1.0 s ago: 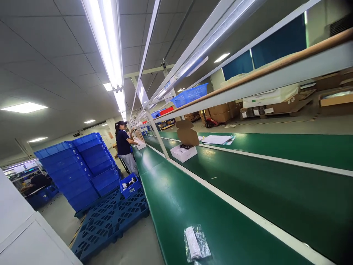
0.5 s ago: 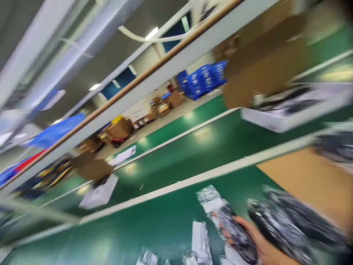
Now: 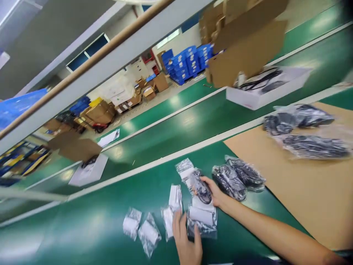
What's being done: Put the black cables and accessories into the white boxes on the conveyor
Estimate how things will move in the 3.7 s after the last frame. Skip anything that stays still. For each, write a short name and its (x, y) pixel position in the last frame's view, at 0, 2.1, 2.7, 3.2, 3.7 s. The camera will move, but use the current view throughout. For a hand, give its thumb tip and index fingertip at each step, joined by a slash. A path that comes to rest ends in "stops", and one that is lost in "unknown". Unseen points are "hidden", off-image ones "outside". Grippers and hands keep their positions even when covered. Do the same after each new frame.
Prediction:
bagged black cable: (201, 188) (110, 155) hidden hidden (127, 158)
left hand: (190, 226)/(186, 213) (113, 183)/(116, 183) (115, 182)/(117, 182) stops
right hand: (198, 179)/(193, 183) (107, 161)/(106, 153) unknown

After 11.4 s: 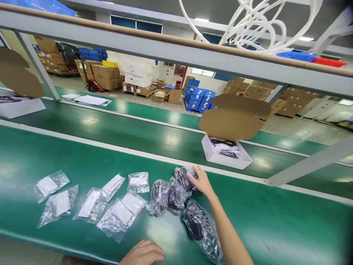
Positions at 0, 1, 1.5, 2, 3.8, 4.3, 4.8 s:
bagged black cable: (185, 178) (132, 178) (105, 189) (114, 215) hidden (63, 110) (75, 116)
right hand: (187, 176)/(191, 168) (137, 181)/(140, 169) unknown

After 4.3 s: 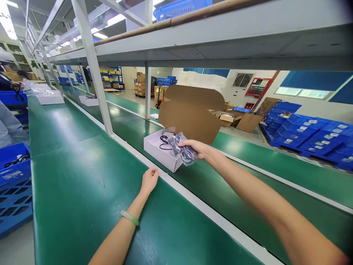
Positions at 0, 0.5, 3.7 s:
bagged black cable: (184, 149) (176, 149) (253, 199)
left hand: (159, 171)/(160, 173) (159, 172)/(160, 174) (163, 177)/(162, 178)
right hand: (179, 146)/(178, 146) (170, 152)/(171, 143) (256, 190)/(255, 191)

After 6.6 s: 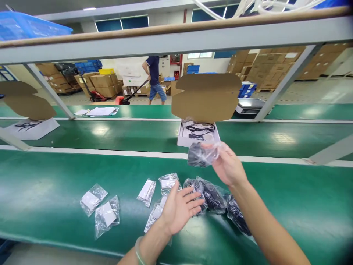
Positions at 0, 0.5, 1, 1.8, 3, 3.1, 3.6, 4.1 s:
bagged black cable: (202, 155) (157, 197) (170, 204) hidden (170, 186) (174, 184) (179, 182) (178, 181)
clear bag of white accessories: (155, 217) (155, 217) (155, 217) (143, 216) (156, 229) (158, 229) (134, 211) (132, 202)
left hand: (175, 179)/(193, 188) (141, 185)/(155, 173) (169, 207)/(162, 186) (145, 216)/(143, 211) (154, 216)/(155, 212) (155, 216)/(157, 212) (132, 204)/(133, 195) (127, 199)/(131, 192)
right hand: (214, 148)/(208, 148) (181, 186)/(181, 188) (169, 220)/(174, 191) unknown

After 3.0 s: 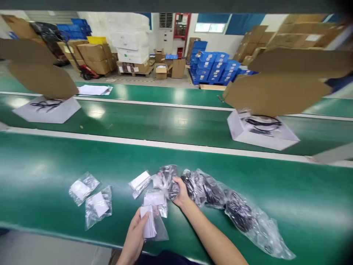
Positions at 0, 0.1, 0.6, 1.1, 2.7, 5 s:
bagged black cable: (169, 182) (173, 181) (176, 178) (175, 177) hidden (124, 116)
clear bag of white accessories: (151, 222) (153, 223) (128, 205) (126, 194) hidden hidden
left hand: (150, 210)/(151, 203) (150, 210)/(153, 204) (127, 198)/(128, 187) (121, 191)/(126, 183) (92, 114)/(91, 114) (143, 224)/(146, 214)
right hand: (174, 178)/(168, 178) (177, 176)/(171, 175) (185, 173)/(178, 166) (185, 172)/(178, 167) unknown

